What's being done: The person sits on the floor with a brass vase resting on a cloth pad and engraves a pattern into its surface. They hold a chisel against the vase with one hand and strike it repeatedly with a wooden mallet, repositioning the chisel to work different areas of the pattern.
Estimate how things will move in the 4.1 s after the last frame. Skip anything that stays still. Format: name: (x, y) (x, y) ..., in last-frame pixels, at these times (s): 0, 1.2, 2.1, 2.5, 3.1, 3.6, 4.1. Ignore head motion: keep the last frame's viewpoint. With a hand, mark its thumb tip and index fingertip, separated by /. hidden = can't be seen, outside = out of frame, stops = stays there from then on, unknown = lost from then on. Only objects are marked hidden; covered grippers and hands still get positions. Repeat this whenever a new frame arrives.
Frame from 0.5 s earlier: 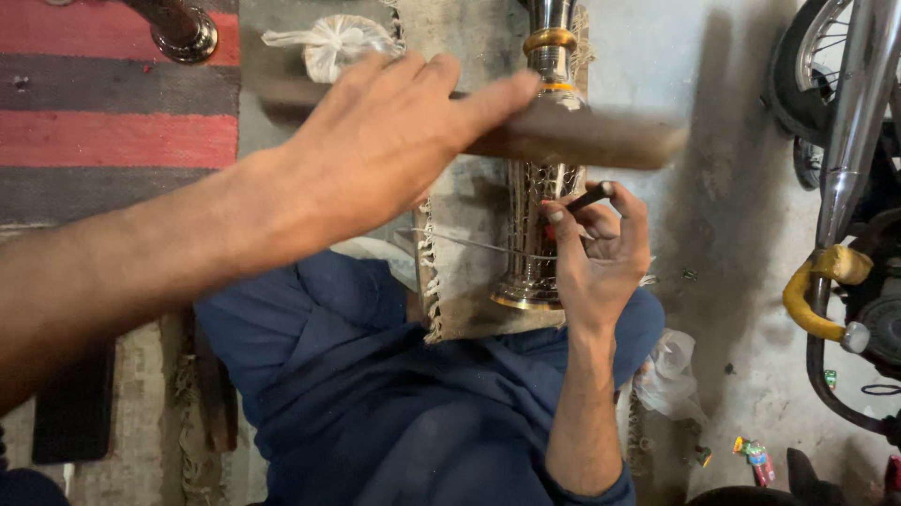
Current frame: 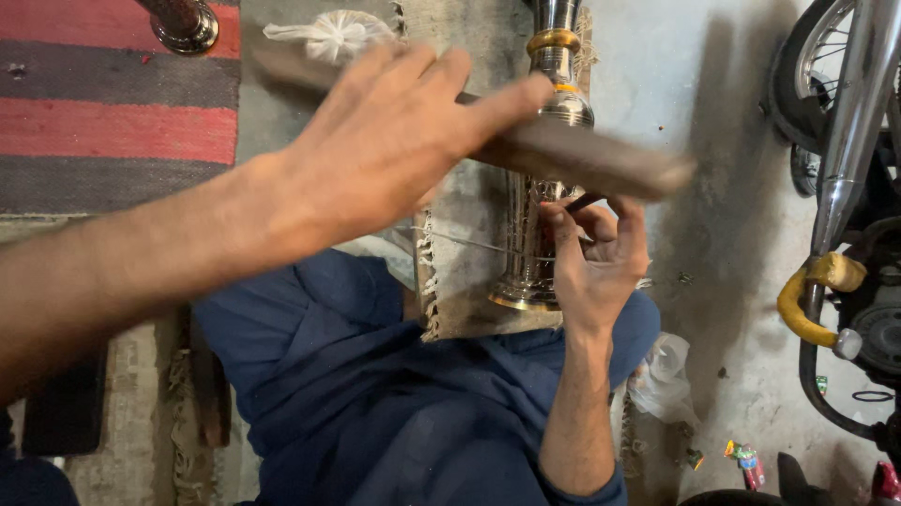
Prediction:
wooden mallet stick: (479, 124) (468, 95) (451, 110) (492, 120) (434, 131) (460, 127) (463, 109)
left hand: (448, 136)/(538, 81) (442, 107)/(545, 53) (452, 187)/(450, 111) (434, 181)/(455, 102) (415, 146)/(490, 86) (420, 133)/(499, 75) (428, 129)/(508, 61)
right hand: (560, 212)/(596, 184) (569, 204)/(606, 173) (554, 211)/(577, 168) (554, 209)/(576, 170) (552, 210)/(582, 172) (554, 210)/(577, 171) (557, 211)/(573, 173)

